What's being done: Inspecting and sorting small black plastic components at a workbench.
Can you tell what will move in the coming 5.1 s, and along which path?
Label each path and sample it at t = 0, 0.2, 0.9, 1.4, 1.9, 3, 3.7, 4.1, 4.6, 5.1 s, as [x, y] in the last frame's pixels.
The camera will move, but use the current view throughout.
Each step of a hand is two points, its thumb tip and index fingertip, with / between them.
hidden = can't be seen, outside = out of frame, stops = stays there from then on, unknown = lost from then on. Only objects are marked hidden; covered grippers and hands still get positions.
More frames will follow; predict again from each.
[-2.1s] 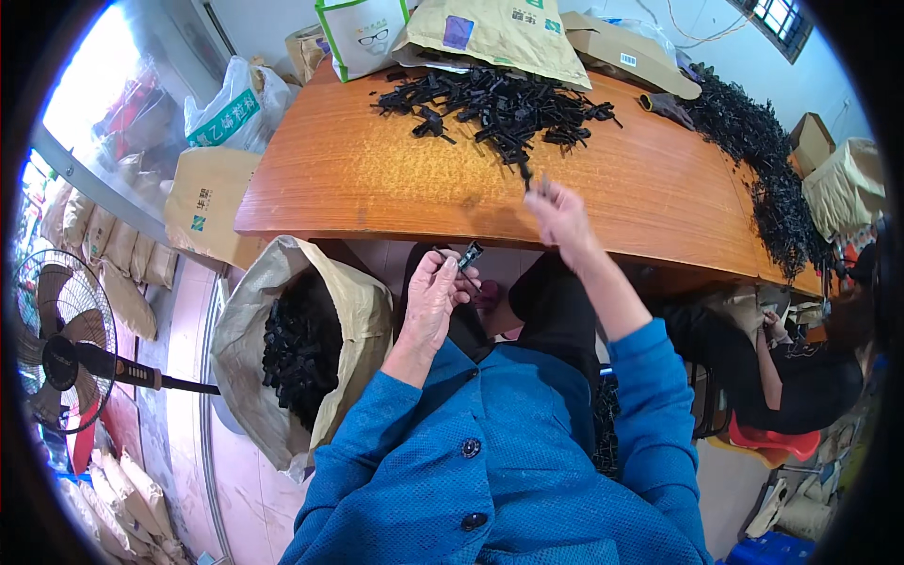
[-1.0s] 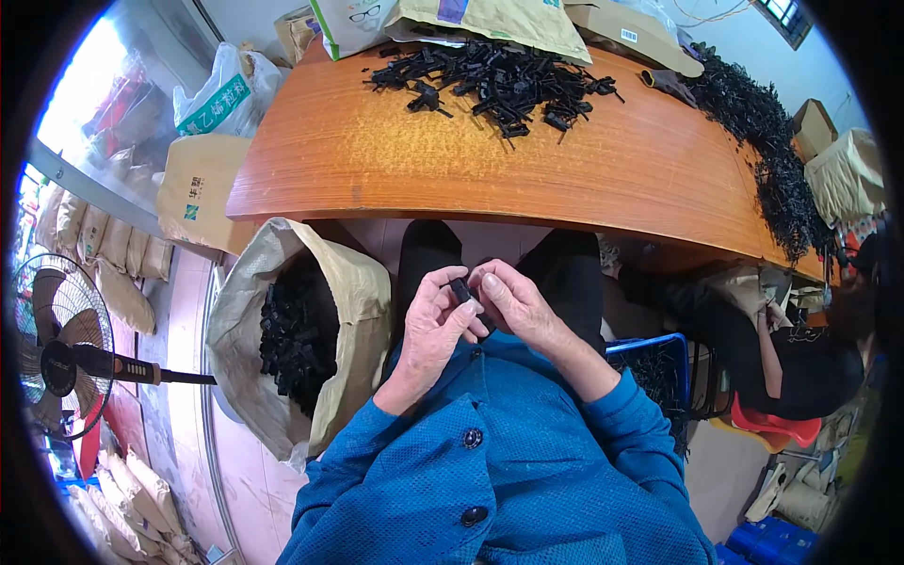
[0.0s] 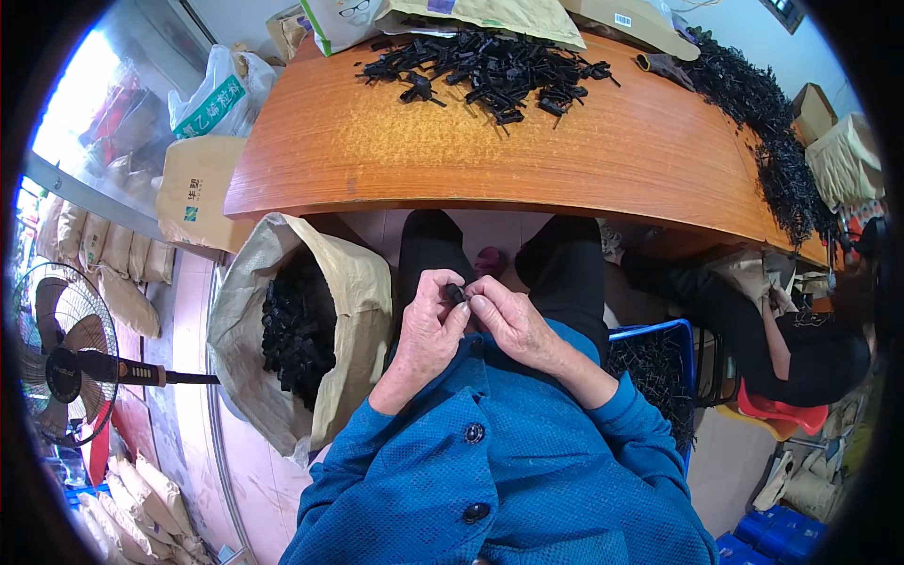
small metal trimming blade: [468, 297] [465, 295] [461, 289] [497, 271] [494, 275] [467, 283] [502, 156] [515, 106] [478, 219] [475, 276]
small black plastic part: [453, 294] [454, 295] [451, 294] [460, 291] [469, 301] [463, 281] [462, 317] [451, 328] hidden hidden
small black plastic part: [508, 116] [508, 116] [508, 116] [508, 116] [508, 116] [508, 116] [508, 116] [491, 117] [433, 212] [447, 265]
left hand: [466, 304]/[458, 281] [466, 306]/[459, 285] [458, 297]/[454, 279] [451, 286]/[460, 261] [476, 312]/[482, 279] [462, 297]/[464, 265] [452, 296]/[463, 294] [452, 295]/[459, 300] [428, 248]/[434, 224] [460, 275]/[452, 250]
right hand: [475, 296]/[468, 301] [472, 300]/[467, 302] [466, 295]/[459, 293] [482, 286]/[475, 283] [476, 292]/[470, 289] [471, 285]/[452, 274] [503, 143]/[519, 141] [508, 117]/[515, 125] [470, 228]/[472, 235] [486, 280]/[479, 276]

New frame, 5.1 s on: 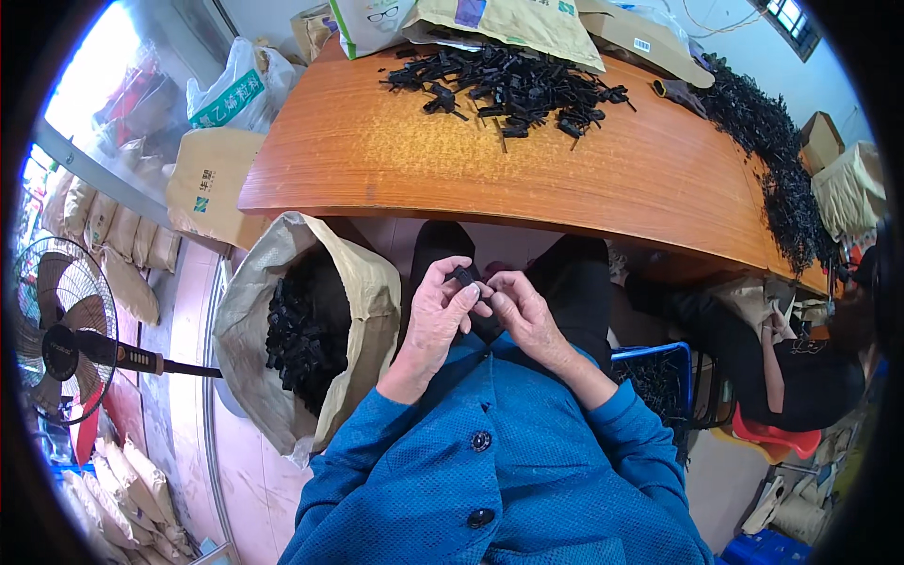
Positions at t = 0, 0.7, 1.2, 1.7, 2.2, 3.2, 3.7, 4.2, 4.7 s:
small metal trimming blade: [487, 290] [481, 298] [483, 291] [516, 278] [508, 286] [479, 295] hidden hidden hidden
small black plastic part: [463, 277] [472, 298] [472, 292] [483, 294] [486, 309] [479, 294] hidden hidden hidden
small black plastic part: [514, 130] [514, 130] [514, 130] [514, 130] [514, 130] [514, 130] [514, 130] [512, 129] [470, 220]
left hand: [474, 288]/[467, 262] [477, 307]/[475, 286] [480, 298]/[474, 278] [471, 292]/[484, 270] [490, 318]/[500, 286] [474, 302]/[480, 271] [296, 294]/[293, 264] [299, 303]/[293, 283] [414, 270]/[438, 257]
right hand: [497, 293]/[491, 289] [485, 303]/[480, 302] [490, 296]/[482, 289] [501, 289]/[494, 290] [493, 297]/[485, 298] [484, 295]/[466, 282] [503, 183]/[504, 169] [527, 137]/[524, 123] [489, 228]/[478, 214]

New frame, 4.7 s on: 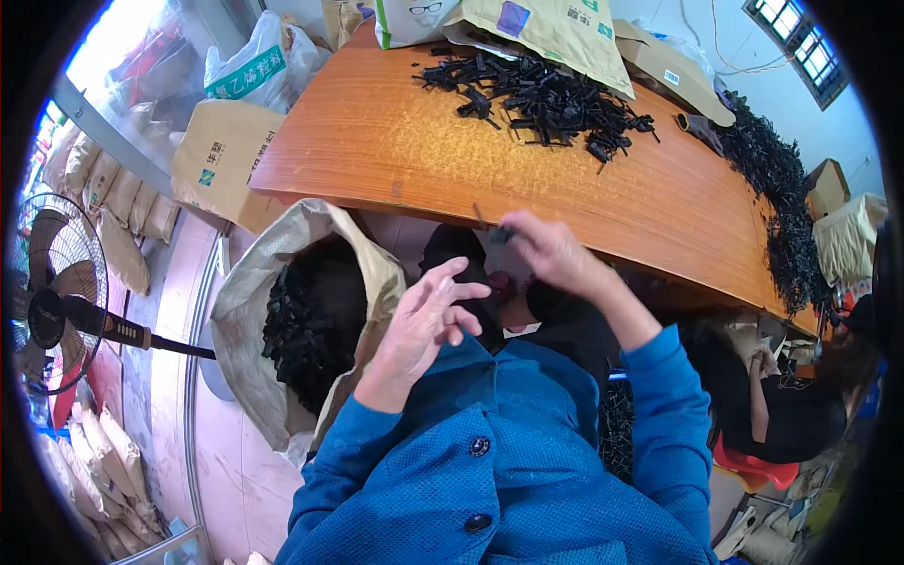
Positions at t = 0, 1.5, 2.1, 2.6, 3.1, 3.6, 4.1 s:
small metal trimming blade: hidden [491, 316] [498, 306] [513, 301] [498, 309] [484, 315] hidden
small black plastic part: [500, 233] [493, 316] [468, 295] [502, 324] [481, 317] [482, 318] [473, 303]
left hand: [440, 277]/[463, 266] [484, 326]/[493, 298] [466, 306]/[462, 275] [491, 328]/[499, 302] [482, 332]/[484, 299] [479, 329]/[479, 307] [472, 305]/[472, 301]
right hand: [513, 243]/[505, 227] [495, 322]/[485, 301] [493, 314]/[486, 305] [504, 317]/[499, 321] [499, 317]/[489, 330] [488, 319]/[481, 327] [524, 262]/[524, 259]

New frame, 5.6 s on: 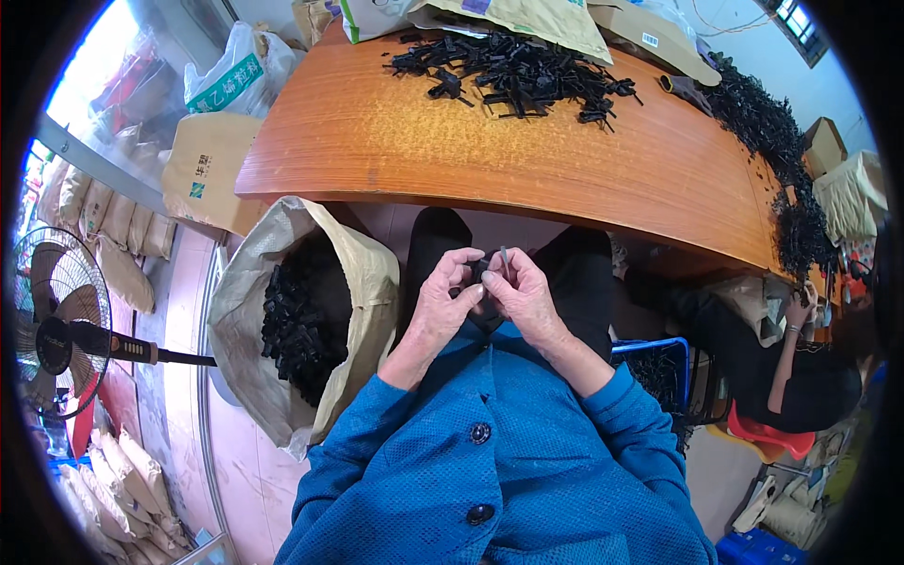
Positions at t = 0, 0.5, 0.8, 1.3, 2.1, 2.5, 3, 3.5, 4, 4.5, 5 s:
small metal trimming blade: [504, 258] [489, 268] [480, 273] [479, 275] [494, 268] [502, 264] [494, 276] [473, 291] [505, 214] [530, 154] [548, 110]
small black plastic part: [477, 271] [476, 267] [476, 268] [476, 277] [461, 272] [481, 288] [478, 297] [468, 291] [461, 287] hidden hidden
left hand: [486, 288]/[480, 253] [478, 284]/[478, 254] [476, 283]/[478, 255] [473, 283]/[479, 257] [456, 271]/[454, 251] [470, 286]/[478, 265] [485, 312]/[485, 276] [468, 305]/[467, 280] [459, 295]/[457, 275] [339, 293]/[325, 269] [304, 295]/[283, 269]
right hand: [486, 273]/[489, 270] [496, 269]/[479, 267] [488, 271]/[471, 262] [482, 273]/[468, 264] [491, 278]/[481, 276] [492, 276]/[489, 281] [481, 286]/[481, 297] [480, 294]/[477, 303] [467, 290]/[464, 293] [507, 193]/[512, 186] [542, 113]/[552, 118]

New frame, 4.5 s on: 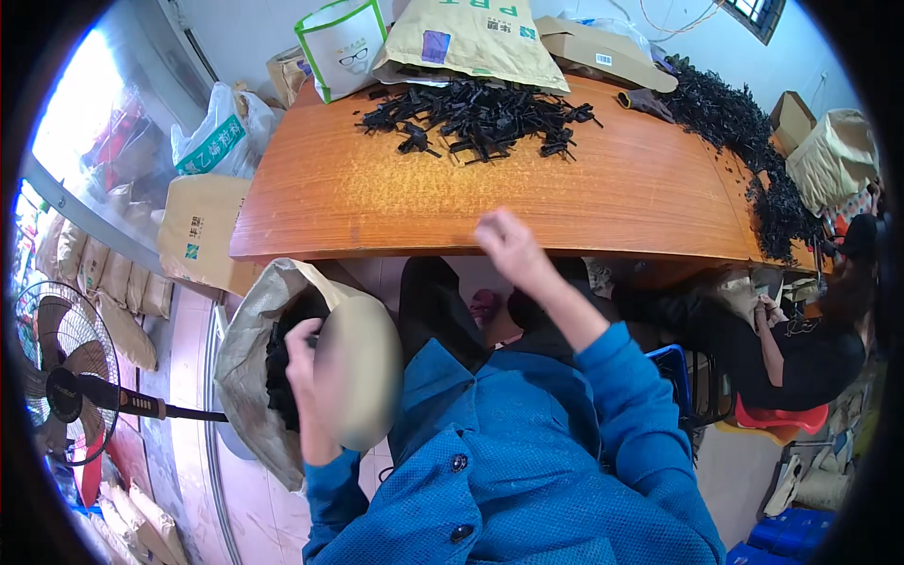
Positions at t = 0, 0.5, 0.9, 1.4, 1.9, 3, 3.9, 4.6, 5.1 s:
small metal trimming blade: [498, 195] [511, 148] [520, 170] [472, 313] [466, 327] hidden [484, 308] [463, 317] [456, 321]
small black plastic part: hidden hidden [483, 158] [430, 305] [440, 315] [452, 328] [467, 335] [454, 319] [455, 319]
left hand: [333, 346]/[318, 325] [302, 350]/[281, 327] [412, 314]/[403, 280] [432, 308]/[433, 288] [454, 324]/[442, 299] [455, 336]/[453, 315] [465, 330]/[476, 308] [454, 335]/[454, 305] [455, 332]/[456, 301]
right hand: [478, 236]/[482, 229] [505, 152]/[516, 155] [509, 180]/[513, 187] [464, 325]/[466, 328] [464, 339]/[466, 333] [463, 331]/[462, 332] [476, 321]/[469, 319] [472, 314]/[453, 314] [463, 320]/[447, 315]

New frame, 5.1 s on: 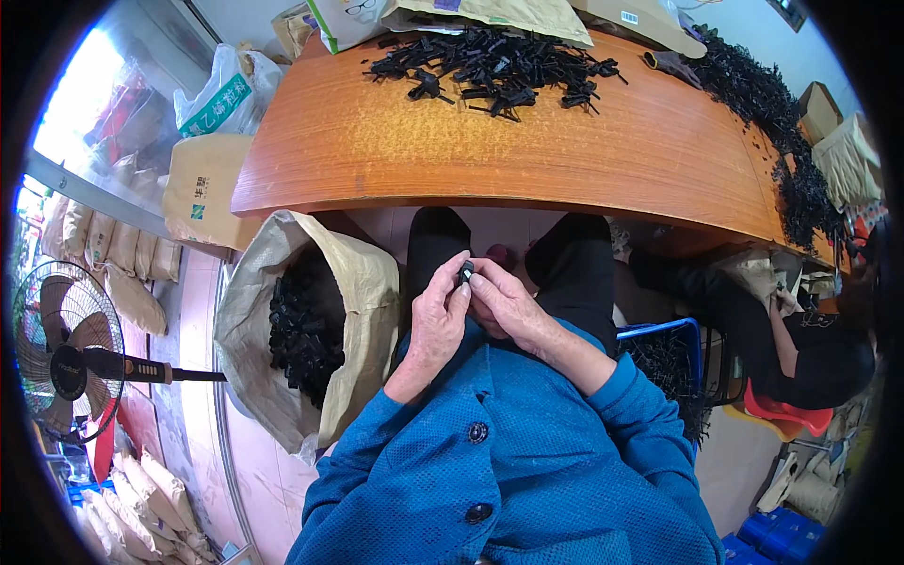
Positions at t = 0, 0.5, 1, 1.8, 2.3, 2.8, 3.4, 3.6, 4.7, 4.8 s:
small metal trimming blade: [466, 275] [452, 266] [448, 269] [491, 162] [510, 113] [484, 277] [477, 281] [475, 283] [504, 260] [507, 262]
small black plastic part: [465, 273] [446, 264] [445, 267] [452, 274] [451, 315] hidden hidden hidden [441, 307] [445, 312]
small black plastic part: [501, 107] [501, 107] [501, 107] [501, 107] [488, 109] [449, 267] [457, 278] [462, 282] [449, 269] [455, 273]
left hand: [464, 287]/[466, 253] [449, 280]/[444, 247] [446, 281]/[442, 249] [457, 288]/[454, 257] [450, 278]/[459, 291] [465, 279]/[455, 245] [475, 287]/[461, 263] [475, 291]/[465, 268] [445, 267]/[450, 245] [450, 267]/[457, 245]
right hand: [474, 274]/[456, 268] [456, 269]/[438, 263] [455, 269]/[437, 267] [498, 136]/[504, 125] [505, 127]/[508, 126] [474, 288]/[472, 288] [489, 277]/[482, 275] [484, 284]/[481, 284] [493, 268]/[483, 272] [494, 269]/[486, 272]

